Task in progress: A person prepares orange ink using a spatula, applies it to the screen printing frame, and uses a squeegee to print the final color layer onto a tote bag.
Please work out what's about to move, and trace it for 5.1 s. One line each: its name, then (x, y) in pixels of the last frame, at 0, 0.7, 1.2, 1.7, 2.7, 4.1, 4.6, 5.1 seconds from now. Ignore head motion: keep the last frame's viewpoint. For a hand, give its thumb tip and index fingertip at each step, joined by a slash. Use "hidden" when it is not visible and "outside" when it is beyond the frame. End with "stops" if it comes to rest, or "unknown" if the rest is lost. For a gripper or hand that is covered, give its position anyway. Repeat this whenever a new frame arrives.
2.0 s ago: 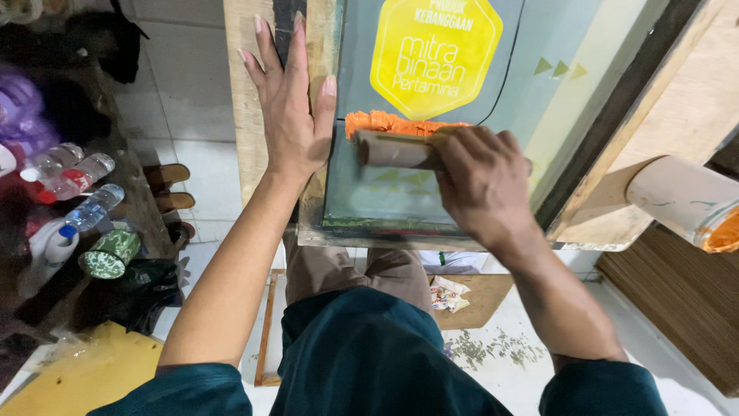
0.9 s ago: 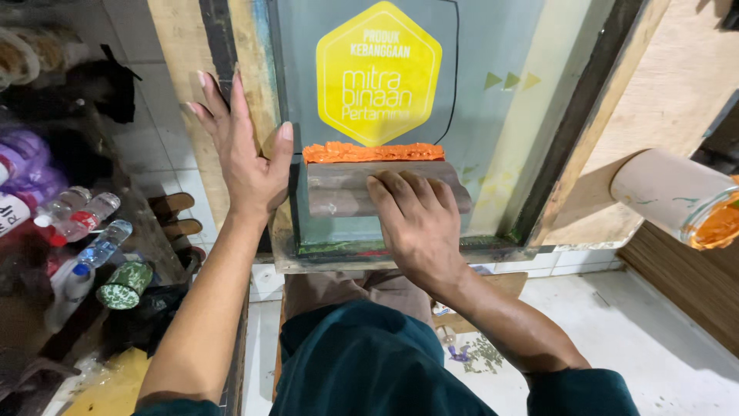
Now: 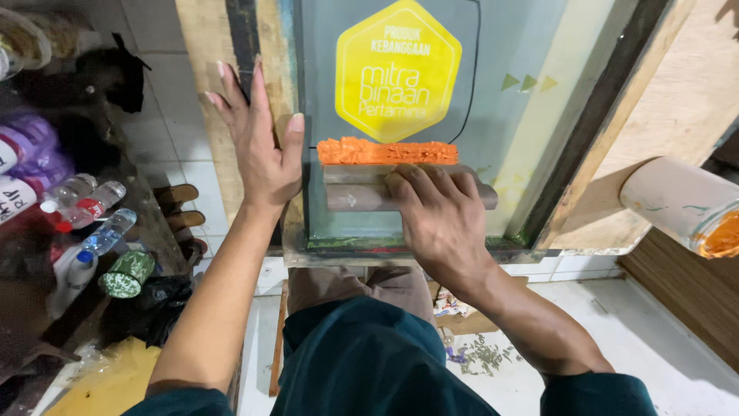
squeegee with brown wooden handle: (406, 187) (397, 188) (408, 162) (385, 193) (396, 189) (400, 195) (388, 169) (385, 201)
right hand: (404, 197)/(393, 189) (395, 204)/(381, 187) (412, 171)/(397, 166) (385, 212)/(375, 197) (400, 209)/(383, 188) (407, 210)/(389, 193) (409, 187)/(374, 165) (379, 224)/(374, 211)

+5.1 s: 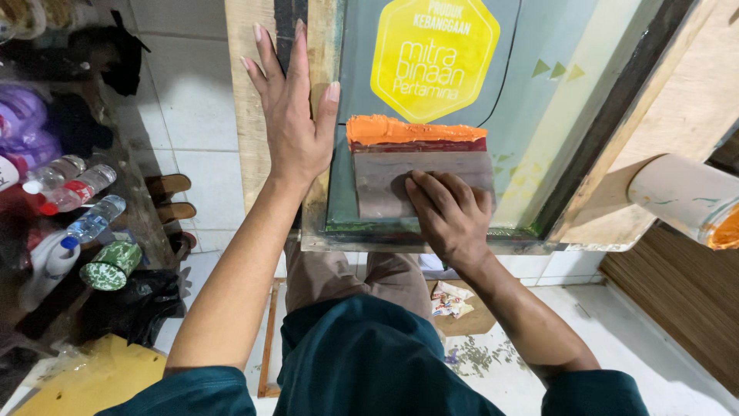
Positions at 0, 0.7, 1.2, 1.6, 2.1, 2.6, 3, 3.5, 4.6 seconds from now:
squeegee with brown wooden handle: (421, 178) (462, 165) (505, 83) (469, 48) (423, 35) (414, 35) (414, 40) (409, 38) (401, 51)
right hand: (414, 202)/(410, 188) (479, 188)/(453, 158) (529, 116)/(541, 108) (486, 61)/(490, 47) (439, 30)/(440, 18) (423, 36)/(435, 34) (421, 45)/(438, 42) (418, 39)/(447, 45) (405, 60)/(426, 65)

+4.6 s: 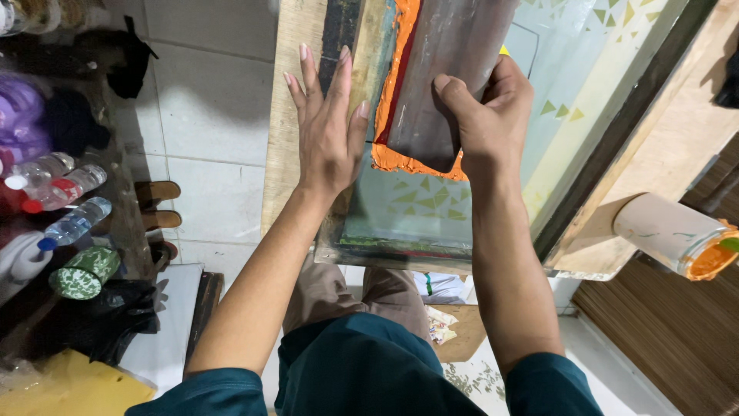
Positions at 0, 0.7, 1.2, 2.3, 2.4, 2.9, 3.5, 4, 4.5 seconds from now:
squeegee with brown wooden handle: (446, 79) (444, 78) (438, 78) (497, 76) (484, 75) (474, 62) (466, 58) (471, 64) (477, 67)
right hand: (449, 86)/(467, 93) (440, 81)/(468, 87) (432, 77)/(458, 83) (516, 72)/(523, 57) (502, 70)/(501, 51) (492, 41)/(494, 29) (476, 42)/(503, 48) (483, 44)/(510, 48) (485, 56)/(516, 68)

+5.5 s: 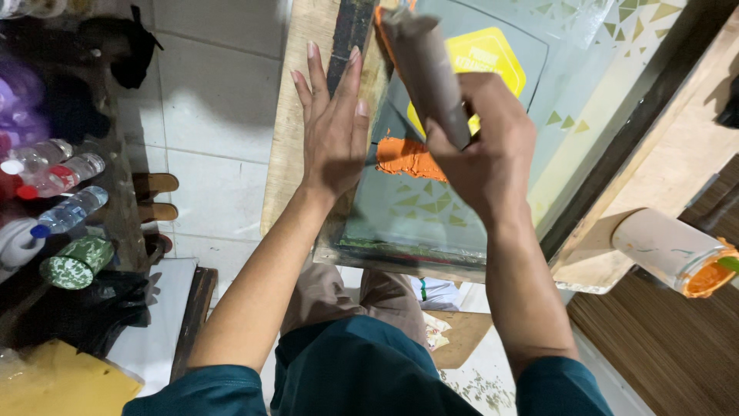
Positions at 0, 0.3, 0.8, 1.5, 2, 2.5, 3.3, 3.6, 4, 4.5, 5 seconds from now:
squeegee with brown wooden handle: (425, 79) (411, 111) (478, 62) (514, 41) (494, 185) (465, 200) (477, 178) (475, 178) (461, 196) (480, 175) hidden
left hand: (360, 108)/(357, 60) (342, 106)/(334, 58) (345, 108)/(338, 59) (342, 112)/(346, 60) (357, 110)/(360, 66) stops
right hand: (442, 135)/(453, 102) (437, 147)/(433, 124) (490, 51)/(494, 31) (524, 22)/(556, 31) (500, 200)/(494, 183) (462, 210)/(451, 200) (475, 199)/(466, 177) (474, 192)/(460, 177) (458, 206)/(450, 194) (483, 188)/(470, 179) unknown

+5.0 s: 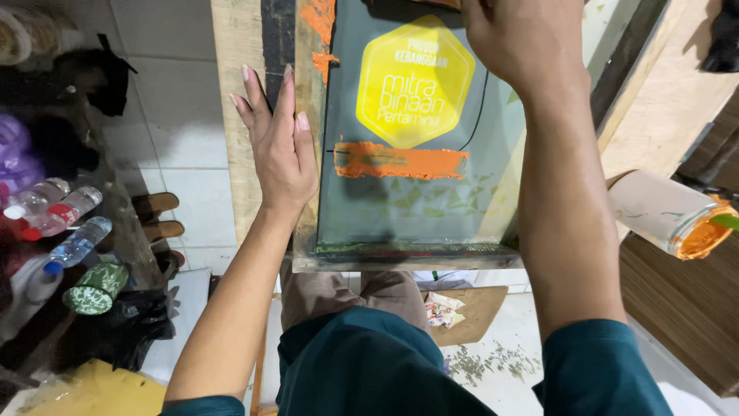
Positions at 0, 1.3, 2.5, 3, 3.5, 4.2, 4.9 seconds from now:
squeegee with brown wooden handle: hidden (436, 122) (423, 200) (446, 189) (665, 146) (659, 153) (651, 146)
wooden screen printing frame: (457, 102) (457, 102) (457, 102) (457, 102) (469, 110) (487, 117) (506, 140)
left hand: (297, 124)/(288, 82) (297, 126)/(289, 84) (300, 129)/(287, 85) (308, 131)/(288, 87) (323, 138)/(288, 90) (324, 156)/(290, 99) (338, 175)/(303, 117)

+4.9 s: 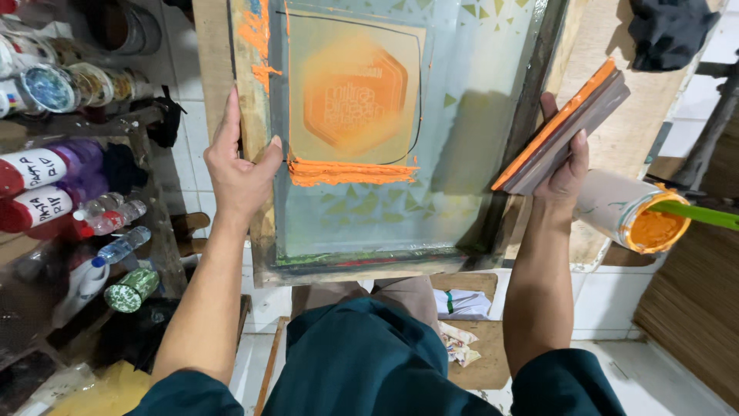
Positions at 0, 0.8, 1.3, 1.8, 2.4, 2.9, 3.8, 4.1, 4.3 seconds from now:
squeegee with brown wooden handle: (563, 131) hidden hidden outside outside outside outside outside outside
wooden screen printing frame: (402, 118) outside outside outside outside outside outside outside outside
left hand: (272, 149)/(233, 98) (443, 394)/(476, 351) outside outside outside outside outside outside outside

